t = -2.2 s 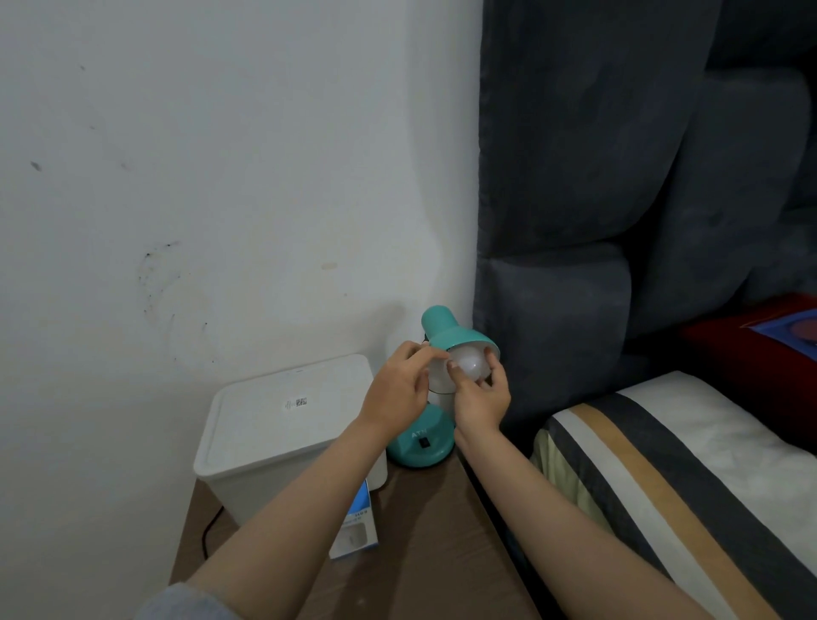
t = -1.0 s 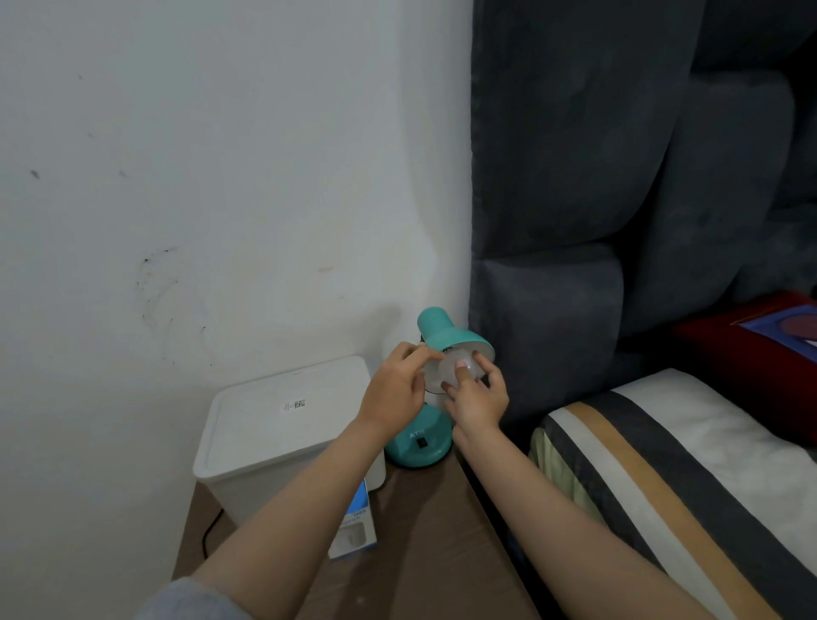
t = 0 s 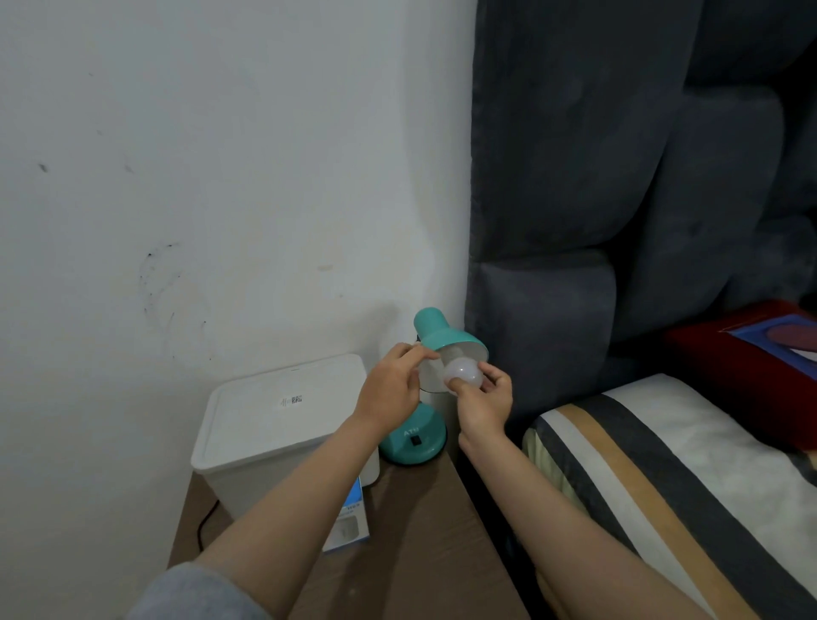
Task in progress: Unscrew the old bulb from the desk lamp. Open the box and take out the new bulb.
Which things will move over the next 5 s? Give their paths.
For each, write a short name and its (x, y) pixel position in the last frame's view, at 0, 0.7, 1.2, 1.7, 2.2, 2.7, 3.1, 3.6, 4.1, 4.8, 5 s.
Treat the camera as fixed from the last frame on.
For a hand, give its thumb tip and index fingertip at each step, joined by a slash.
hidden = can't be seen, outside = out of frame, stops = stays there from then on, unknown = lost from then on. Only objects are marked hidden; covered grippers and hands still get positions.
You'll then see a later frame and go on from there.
white light bulb: (461, 373) (427, 491) (399, 498) (390, 490) stops
blue and white bulb carton: (349, 514) (343, 508) (339, 505) (338, 505) (338, 506) (338, 506) (335, 513) (332, 532) (335, 539) stops
left hand: (414, 369)/(437, 354) (343, 482)/(340, 461) (336, 502)/(312, 477) (333, 503)/(312, 483) (340, 510)/(316, 489) (339, 510)/(315, 490) (333, 515)/(312, 496) (327, 504)/(309, 499) (341, 536)/(309, 475) (342, 542)/(302, 478) (342, 544)/(307, 478)
right hand: (448, 378)/(477, 363) (425, 484)/(445, 472) (393, 497)/(413, 485) (386, 495)/(392, 471) (357, 504)/(357, 482) (354, 504)/(356, 479) (349, 509)/(355, 483) (355, 485)/(353, 476) (352, 500)/(350, 466) (333, 533)/(336, 490) (331, 531)/(336, 488)

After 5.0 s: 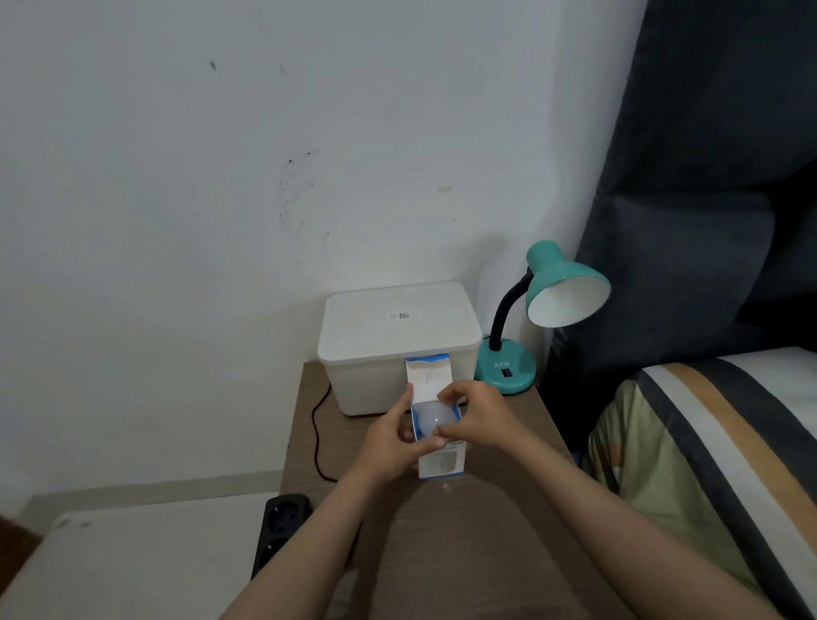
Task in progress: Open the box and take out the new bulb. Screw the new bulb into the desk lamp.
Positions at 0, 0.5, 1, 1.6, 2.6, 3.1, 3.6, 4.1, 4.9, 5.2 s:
white light bulb: (435, 418) (487, 402) (503, 458) (490, 440) (532, 416) (604, 333) (578, 306) (571, 303) stops
blue and white bulb carton: (438, 440) (438, 440) (442, 440) (440, 440) (443, 413) (450, 420) stops
left hand: (449, 442)/(413, 384) (445, 439)/(410, 386) (447, 440)/(424, 408) (443, 441)/(423, 416) (445, 410)/(431, 405) (532, 327)/(525, 304) (521, 315)/(552, 287) (528, 302)/(555, 282) stops
right hand: (436, 431)/(439, 397) (493, 374)/(473, 358) (458, 400)/(459, 385) (461, 432)/(459, 422) (544, 404)/(548, 391) (586, 346)/(624, 329) (559, 320)/(588, 298) (551, 313)/(576, 291) (551, 310)/(583, 297) (548, 317)/(576, 294)

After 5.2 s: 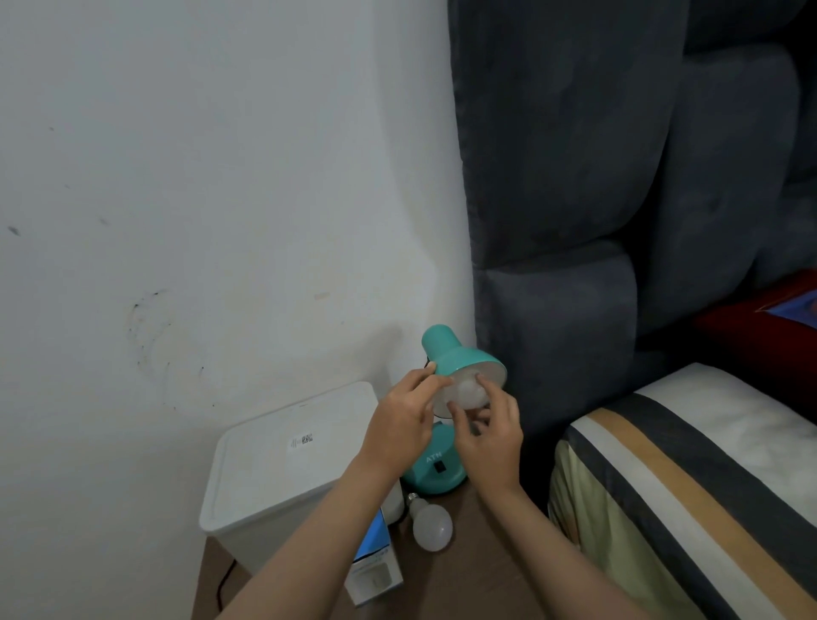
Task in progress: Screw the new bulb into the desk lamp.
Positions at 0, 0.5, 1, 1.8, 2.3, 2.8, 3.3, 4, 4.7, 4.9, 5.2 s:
right hand: (453, 408)/(473, 378) (460, 397)/(484, 380) (469, 394)/(488, 387) (463, 407)/(476, 379) (459, 412)/(472, 376) (456, 409)/(476, 377) (458, 408)/(475, 374) stops

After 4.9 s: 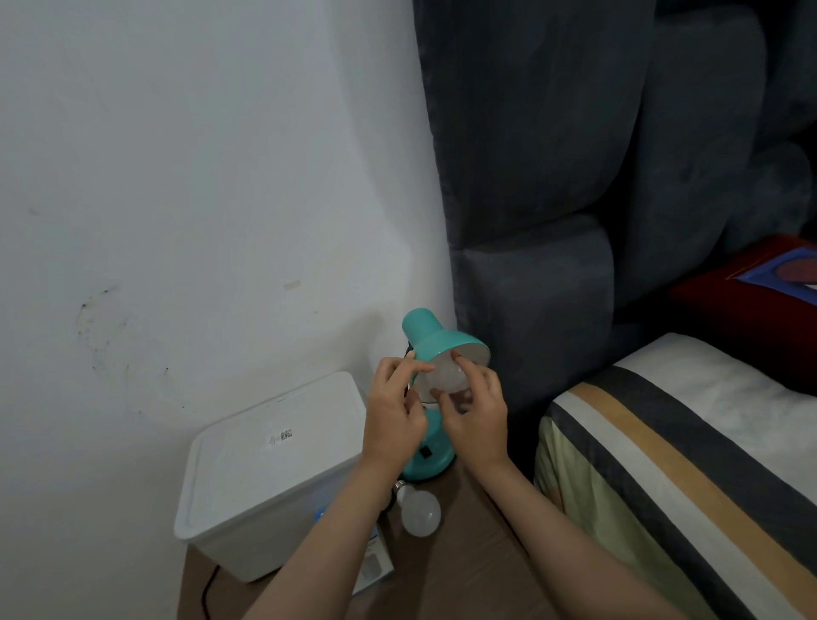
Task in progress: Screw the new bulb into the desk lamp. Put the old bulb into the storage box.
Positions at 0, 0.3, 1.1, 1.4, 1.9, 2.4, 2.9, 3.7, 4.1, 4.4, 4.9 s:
white light bulb: (419, 510) (419, 510) (419, 510) (419, 510) (419, 510) (419, 510) (419, 510) (419, 510) (418, 506) (418, 479) (308, 421)
white storage box lid: (273, 446) (273, 446) (273, 446) (275, 445) (274, 425) (327, 520) outside outside stops
left hand: (412, 392)/(433, 366) (411, 394)/(434, 367) (252, 508)/(210, 477) (240, 520)/(188, 495) (225, 504)/(182, 473) outside outside (272, 579)/(195, 553) (269, 497)/(167, 517) (272, 491)/(170, 512) (273, 486)/(180, 507)
right hand: (439, 393)/(453, 355) (437, 391)/(457, 353) (326, 466)/(348, 408) (304, 492)/(342, 404) (297, 478)/(335, 392) outside/(402, 487) outside (416, 548)/(419, 515) (404, 520)/(419, 491) (409, 502)/(427, 460) (307, 432)/(308, 399)

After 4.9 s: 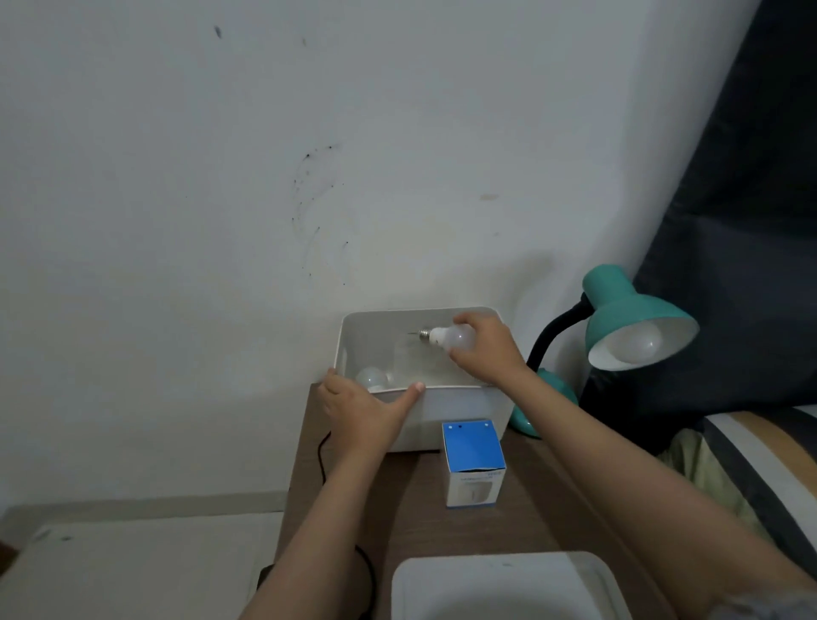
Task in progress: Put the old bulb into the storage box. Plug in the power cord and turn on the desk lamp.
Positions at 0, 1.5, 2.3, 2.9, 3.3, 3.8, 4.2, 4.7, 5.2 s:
white light bulb: (452, 337) (452, 356) (452, 356) hidden hidden hidden hidden hidden hidden
white storage box lid: (508, 596) outside (473, 485) (424, 341) (423, 343) (426, 347) stops
left hand: (421, 383)/(333, 369) outside (455, 589)/(397, 543) (406, 371)/(367, 357) (402, 365)/(367, 351) (406, 369)/(368, 340) (397, 377)/(349, 336) outside/(265, 562) outside
right hand: (451, 348)/(455, 318) outside (544, 536)/(552, 485) (461, 351)/(475, 334) (458, 350)/(472, 333) (466, 357)/(477, 338) (459, 371)/(466, 354) (372, 599)/(366, 586) (356, 611)/(352, 606)

